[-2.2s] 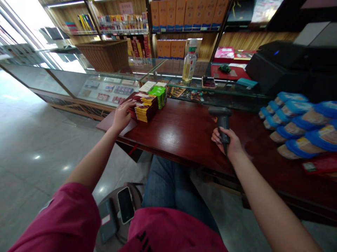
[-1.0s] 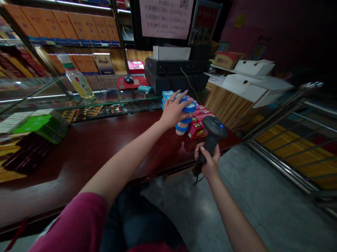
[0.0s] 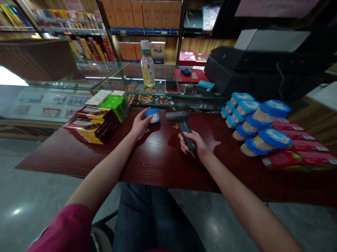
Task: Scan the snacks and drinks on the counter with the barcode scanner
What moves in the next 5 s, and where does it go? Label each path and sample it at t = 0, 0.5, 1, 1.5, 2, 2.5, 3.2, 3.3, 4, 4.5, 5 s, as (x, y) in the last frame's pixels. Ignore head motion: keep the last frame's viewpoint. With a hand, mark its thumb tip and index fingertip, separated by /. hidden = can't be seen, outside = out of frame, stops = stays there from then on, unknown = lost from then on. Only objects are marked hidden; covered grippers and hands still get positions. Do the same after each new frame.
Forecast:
black barcode scanner: (183, 126) (181, 128) (182, 130) (181, 130) (213, 134) (315, 198) (216, 139) (196, 131) (172, 124) stops
round snack cup with blue lid: (153, 115) (156, 117) (140, 113) (135, 104) stops
round snack cup with blue lid: (271, 140) (271, 140) (271, 140) (271, 140) (271, 140) (270, 138) (173, 119) (160, 116) (153, 113) (141, 111) (131, 93)
left hand: (155, 115)/(152, 109) (154, 118)/(154, 108) (140, 118)/(143, 112) (144, 115)/(141, 102) (158, 118)/(163, 106) (272, 149)/(263, 124) (171, 117)/(170, 113) (158, 115)/(158, 111) (151, 114)/(150, 105) (141, 118)/(140, 109) (133, 100)/(130, 92)
right hand: (184, 133)/(184, 137) (178, 134)/(180, 138) (180, 133)/(181, 139) (179, 133)/(181, 139) (206, 144)/(205, 143) (288, 198)/(296, 194) (225, 140)/(212, 144) (202, 131)/(194, 136) (175, 123)/(171, 130) stops

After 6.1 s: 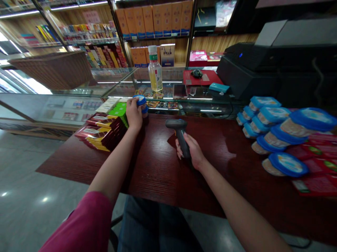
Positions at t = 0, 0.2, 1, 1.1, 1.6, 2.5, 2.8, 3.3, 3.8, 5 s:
black barcode scanner: (180, 134) (183, 132) outside outside (204, 144) (179, 130) (181, 130) (182, 130) (235, 144) (210, 145)
round snack cup with blue lid: (283, 165) (283, 165) (279, 164) (279, 164) (169, 123) (158, 118) (143, 121) (138, 121) stops
round snack cup with blue lid: (306, 122) (306, 122) (306, 122) (306, 122) (306, 122) (306, 122) (306, 122) (306, 122) (306, 122) (173, 123)
right hand: (183, 133)/(180, 140) (187, 132)/(182, 138) (334, 218)/outside outside (201, 150)/(201, 151) (175, 134)/(179, 137) (177, 134)/(180, 136) (178, 134)/(181, 135) (218, 155)/(226, 147) (204, 153)/(203, 150)

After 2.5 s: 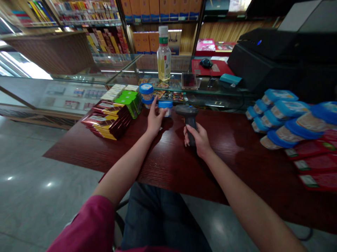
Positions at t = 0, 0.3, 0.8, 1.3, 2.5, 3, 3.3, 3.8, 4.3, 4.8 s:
black barcode scanner: (190, 120) (192, 121) (193, 121) (249, 136) (223, 137) (200, 135) (203, 134) (204, 135) (243, 138) outside
round snack cup with blue lid: (165, 108) (150, 110) (145, 110) stops
round snack cup with blue lid: (320, 117) (320, 117) (320, 117) (320, 117) (181, 114) (174, 116) (164, 106) (141, 97) stops
round snack cup with blue lid: (293, 131) (293, 131) (293, 131) (293, 131) (293, 131) (293, 131) (293, 131) (293, 131) (293, 131) (300, 129)
left hand: (166, 108)/(161, 99) (151, 117)/(146, 106) (144, 115)/(149, 109) (164, 119)/(168, 109) (184, 112)/(179, 107) (175, 114)/(171, 107) (168, 112)/(163, 101) (146, 104)/(140, 95) (156, 110)/(149, 98) (281, 138)/(301, 123)
right hand: (185, 124)/(188, 128) (188, 124)/(190, 127) (188, 124)/(190, 127) (231, 147)/(238, 139) (217, 144)/(214, 141) (192, 141)/(193, 137) (195, 141)/(198, 141) (196, 141)/(196, 136) (230, 142)/(233, 139) (312, 176)/(318, 174)

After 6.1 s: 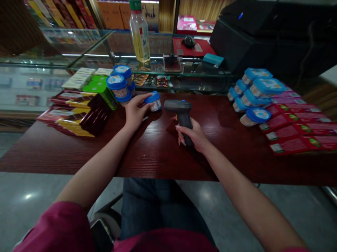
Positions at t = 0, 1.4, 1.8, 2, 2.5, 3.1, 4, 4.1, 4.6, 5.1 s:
black barcode scanner: (183, 117) (194, 115) (283, 129) (315, 145) (289, 139) (208, 125) (196, 116) stops
round snack cup with blue lid: (154, 102) (109, 66) stops
round snack cup with blue lid: (255, 117) (255, 117) (255, 117) (256, 116) (227, 117) (180, 105) (132, 11) (114, 15) (120, 55) (119, 56)
left hand: (151, 104)/(152, 95) (113, 76)/(110, 56) (192, 95)/(204, 79) (250, 118)/(265, 104) (228, 118)/(232, 109) (180, 108)/(179, 99) (127, 24)/outside (117, 25)/(117, 6) (120, 53)/(117, 47) (117, 52)/(116, 53)
right hand: (175, 126)/(175, 119) (186, 121)/(188, 118) (261, 132)/(265, 133) (291, 142)/(295, 145) (275, 143)/(271, 133) (201, 133)/(200, 128) (187, 121)/(187, 117) (187, 121)/(188, 117) (188, 121)/(190, 119) (188, 121)/(190, 119)

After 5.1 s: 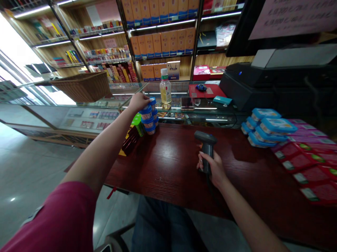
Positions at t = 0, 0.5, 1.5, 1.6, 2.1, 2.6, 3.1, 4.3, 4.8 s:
black barcode scanner: (207, 147) (250, 156) (273, 171) (247, 163) (202, 139) (196, 144) (199, 143) (205, 146) (289, 169)
square snack tub with light blue lid: (277, 126) (277, 126) (220, 128) (198, 130) (170, 132) (173, 131) (171, 137) (143, 138) (147, 138)
left hand: (151, 101)/(150, 101) (180, 103)/(183, 101) (211, 127)/(212, 125) (192, 128)/(193, 127) (162, 123)/(171, 124) (166, 125)/(173, 126) (175, 141)/(169, 134) (146, 144)/(151, 139) (223, 151)/(232, 136)
right hand: (199, 151)/(201, 150) (236, 158)/(241, 156) (262, 174)/(260, 171) (243, 167)/(236, 161) (197, 144)/(195, 140) (192, 150)/(191, 147) (194, 148)/(193, 144) (200, 150)/(201, 149) (266, 175)/(276, 164)

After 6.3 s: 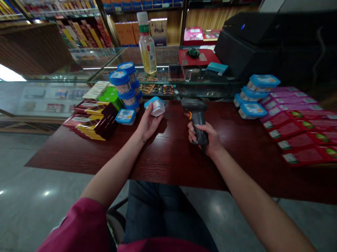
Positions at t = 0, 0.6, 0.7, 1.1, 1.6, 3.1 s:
black barcode scanner: (197, 118) (191, 121) (191, 120) (193, 122) (194, 123) (278, 128)
square snack tub with light blue lid: (155, 106) (159, 110) (159, 110) (119, 110) (120, 113) (128, 111)
square snack tub with light blue lid: (252, 111) (252, 111) (252, 111) (252, 111) (252, 111) (215, 109)
left hand: (153, 103)/(157, 102) (154, 102)/(158, 105) (159, 107)/(157, 108) (131, 112)/(116, 111) (130, 118)/(123, 112) (212, 109)/(211, 108)
right hand: (194, 126)/(191, 123) (188, 129)/(184, 126) (188, 129)/(187, 129) (189, 130)/(190, 129) (191, 129)/(192, 129) (259, 135)/(267, 130)

